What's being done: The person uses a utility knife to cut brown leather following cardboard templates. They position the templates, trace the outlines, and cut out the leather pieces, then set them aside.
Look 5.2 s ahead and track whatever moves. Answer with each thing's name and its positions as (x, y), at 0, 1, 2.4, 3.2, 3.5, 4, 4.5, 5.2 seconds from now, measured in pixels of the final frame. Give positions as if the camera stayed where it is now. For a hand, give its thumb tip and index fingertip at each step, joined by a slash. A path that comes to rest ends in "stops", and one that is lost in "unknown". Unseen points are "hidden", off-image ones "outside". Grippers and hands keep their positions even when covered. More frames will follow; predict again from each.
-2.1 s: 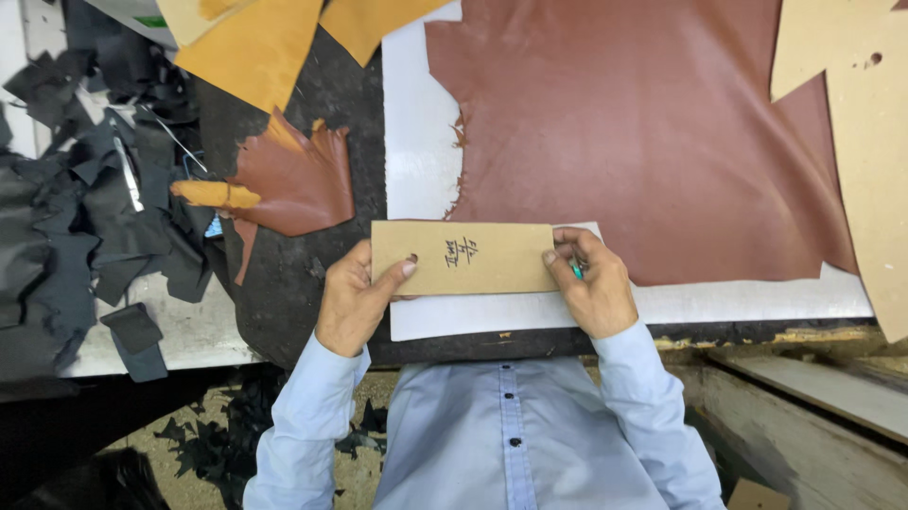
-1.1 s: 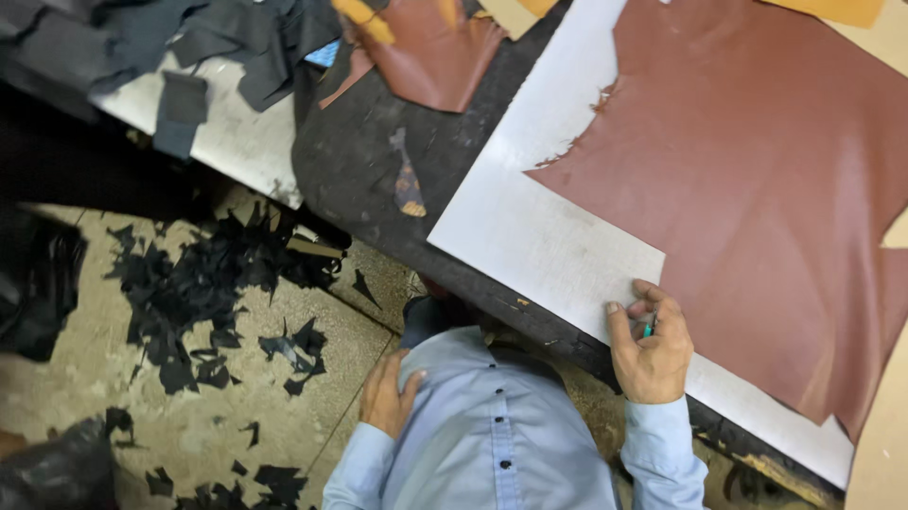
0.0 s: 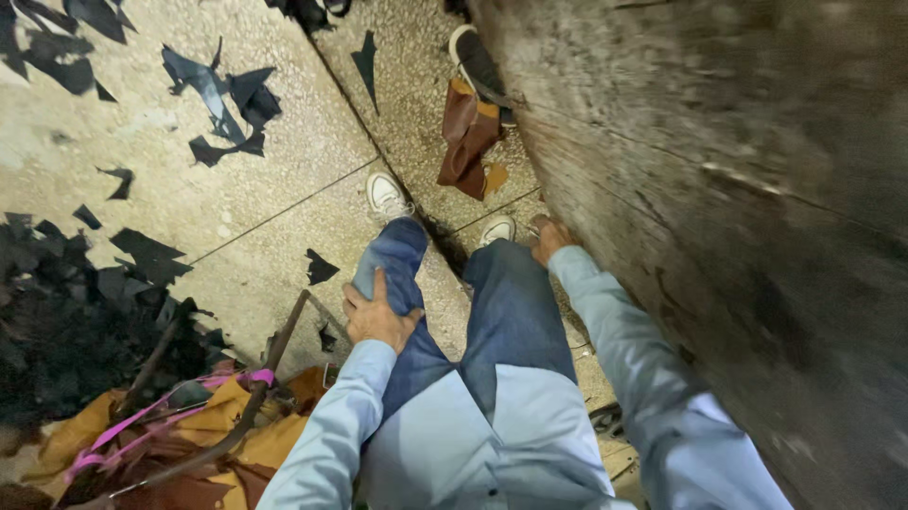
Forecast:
teal utility knife: hidden (555, 282) outside hidden outside outside outside outside
ragged brown and tan leather scrap: (470, 137) (441, 213) outside hidden outside outside outside outside
left hand: (430, 307)/(379, 250) (463, 268)/(399, 199) outside unknown
right hand: (515, 232)/(521, 209) (467, 294)/(452, 264) outside unknown

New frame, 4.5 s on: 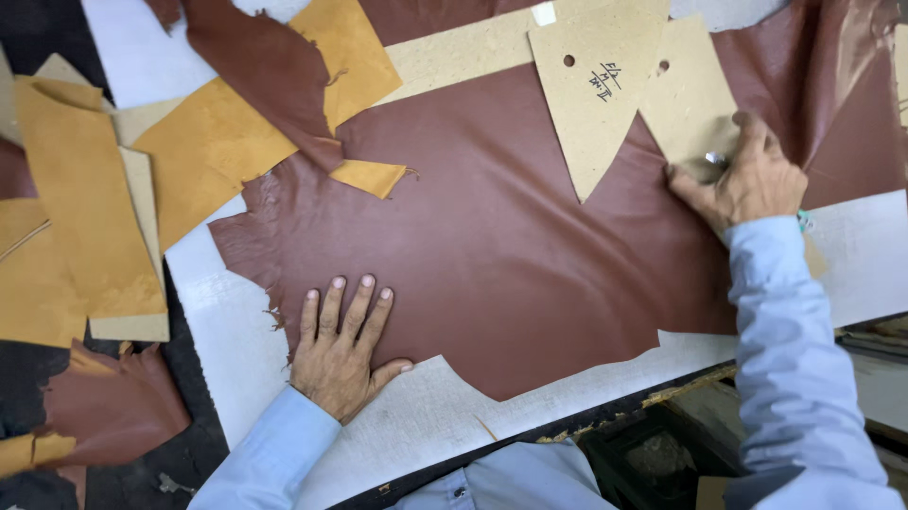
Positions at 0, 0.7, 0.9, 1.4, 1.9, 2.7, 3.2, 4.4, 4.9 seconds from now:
teal utility knife: (759, 188) (716, 293) (727, 321) (744, 289) (742, 316) (691, 343) (687, 399) (634, 368) (602, 278)
large brown leather hide: (490, 220) (491, 231) (506, 237) (497, 247) (537, 251) (510, 255) (506, 238) stops
long curved cardboard template: (717, 142) (828, 160) stops
left hand: (411, 366)/(385, 294) (321, 377)/(329, 355) (311, 397)/(319, 379) (308, 394)/(318, 376) (500, 325)/(444, 278) (481, 301)/(410, 250) (467, 385)/(386, 338) (588, 492)/(570, 477) (289, 151)/(206, 93)
right hand: (669, 169)/(743, 108) (698, 273)/(726, 249) (710, 307)/(740, 286) (710, 269)/(725, 278) (723, 294)/(727, 287) (666, 328)/(691, 294) (652, 377)/(654, 350) (601, 360)/(599, 353) (564, 275)/(563, 254)

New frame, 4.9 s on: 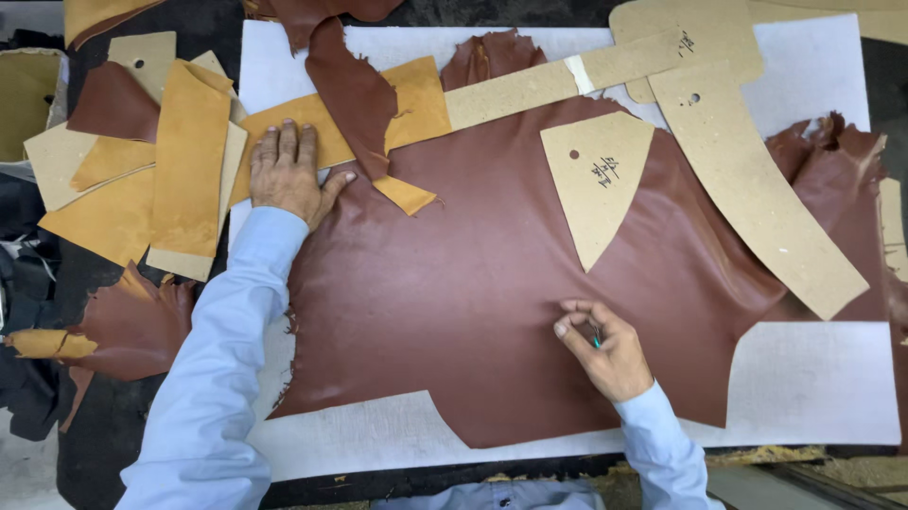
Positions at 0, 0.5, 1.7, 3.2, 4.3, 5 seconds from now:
teal utility knife: (597, 340) (511, 275) (794, 333) (595, 488) (675, 453) (673, 446)
long curved cardboard template: (749, 191) (749, 191) (749, 191) (475, 335) (507, 368) (496, 379)
left hand: (359, 166)/(314, 110) (361, 188)/(333, 148) unknown
right hand: (563, 329)/(566, 310) (478, 270)/(484, 243) (769, 296)/(809, 297) (584, 442)/(574, 411) (645, 412)/(656, 385) (639, 421)/(650, 390)

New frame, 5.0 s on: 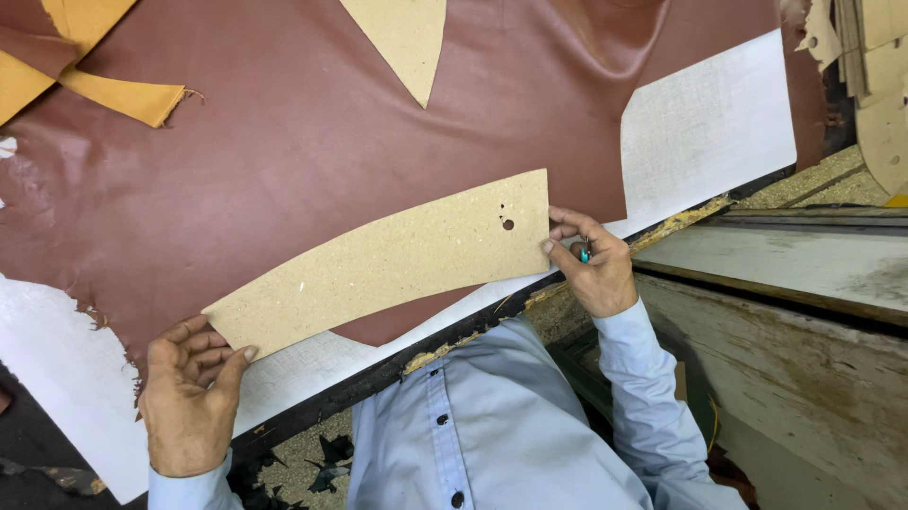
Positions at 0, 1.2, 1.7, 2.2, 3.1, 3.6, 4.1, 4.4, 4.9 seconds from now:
teal utility knife: (583, 255) (577, 97) (588, 124) (634, 147) (608, 135) (598, 213) (561, 254) (486, 334) (496, 327)
long curved cardboard template: (390, 264) (405, 152) (408, 167) (497, 38) outside (587, 64) stops
small cardboard template with concave end: hidden hidden hidden outside outside outside (27, 281) (400, 378) (402, 390)
small curved leather piece, tan backed: hidden hidden hidden outside outside outside outside (408, 325) (399, 317)
left hand: (248, 350)/(202, 323) (300, 289)/(250, 263) (290, 283)/(248, 259) (427, 309)/(369, 251) outside unknown
right hand: (546, 244)/(550, 209) (552, 104)/(551, 65) (557, 129)/(560, 97) (635, 68)/(642, 55) (624, 21)/(648, 21) (581, 176)/(599, 139) (527, 242)/(537, 210) (451, 336)/(441, 314) (458, 329)/(439, 310)

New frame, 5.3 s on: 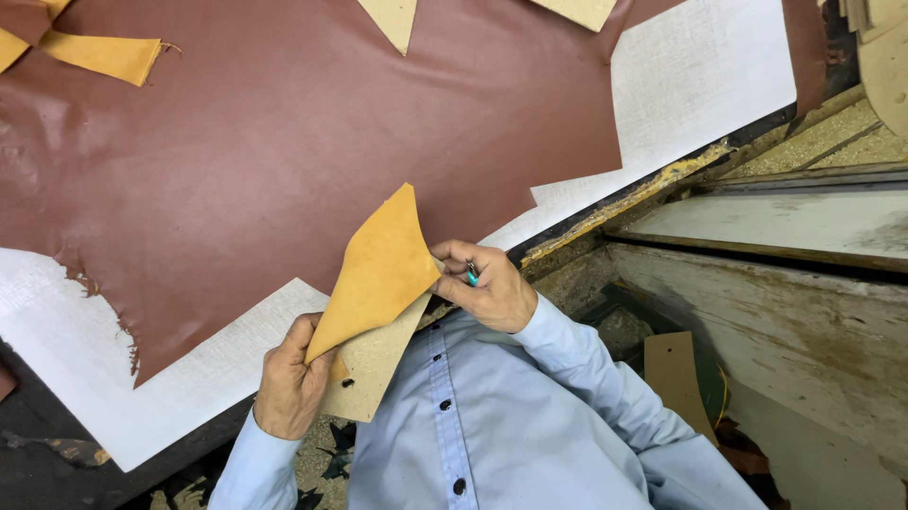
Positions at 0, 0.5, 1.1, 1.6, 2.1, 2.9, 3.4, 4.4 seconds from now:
teal utility knife: (471, 278) (601, 226) (602, 191) (604, 154) (600, 223) (616, 207) (613, 203) (681, 195)
small cardboard template with concave end: (380, 347) (513, 170) (499, 158) (516, 131) (511, 158) (531, 145) stops
small curved leather piece, tan backed: (377, 273) (193, 244) (193, 220) stops
left hand: (334, 339)/(336, 327) (222, 296)/(132, 295) (444, 240)/(428, 214) (451, 268)/(423, 242) (442, 239)/(418, 210) (451, 225)/(448, 207) (449, 227)/(444, 209) (438, 255)/(437, 234)
right hand: (434, 284)/(425, 264) (574, 178)/(579, 175) (561, 157)/(577, 135) (560, 163)/(572, 140) (566, 202)/(569, 183) (603, 187)/(602, 154) (603, 183)/(600, 155) (684, 210)/(688, 187)

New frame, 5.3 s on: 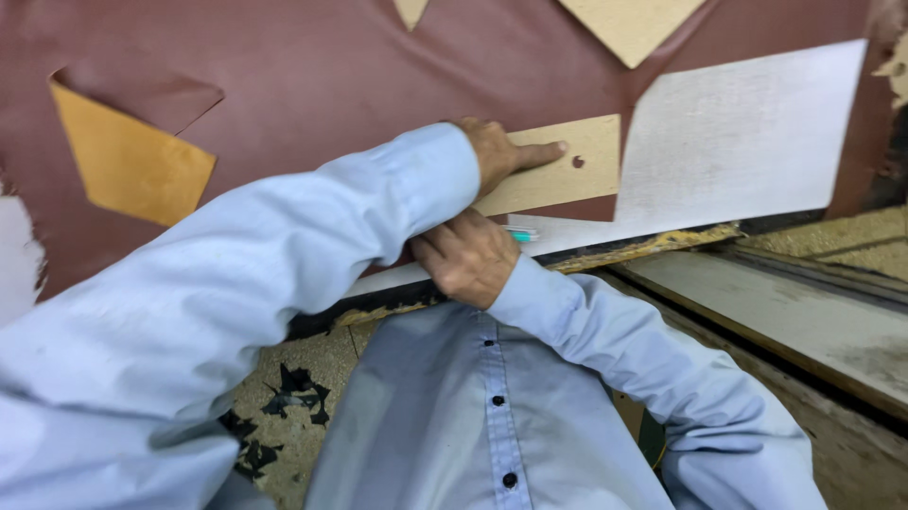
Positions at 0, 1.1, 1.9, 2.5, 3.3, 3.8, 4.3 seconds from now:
teal utility knife: (514, 235) hidden (537, 141) (759, 118) hidden hidden hidden
left hand: (509, 168)/(565, 151) (482, 193)/(556, 153) (555, 308)/(528, 211) (544, 308)/(535, 196) (567, 188)/(596, 178) (570, 211)/(603, 200) (571, 233)/(614, 225)
right hand: (430, 255)/(417, 234) (626, 185)/(626, 168) (454, 174)/(430, 144) (662, 130)/(647, 116) (445, 212)/(451, 199) (448, 245)/(450, 237) (413, 274)/(433, 251)

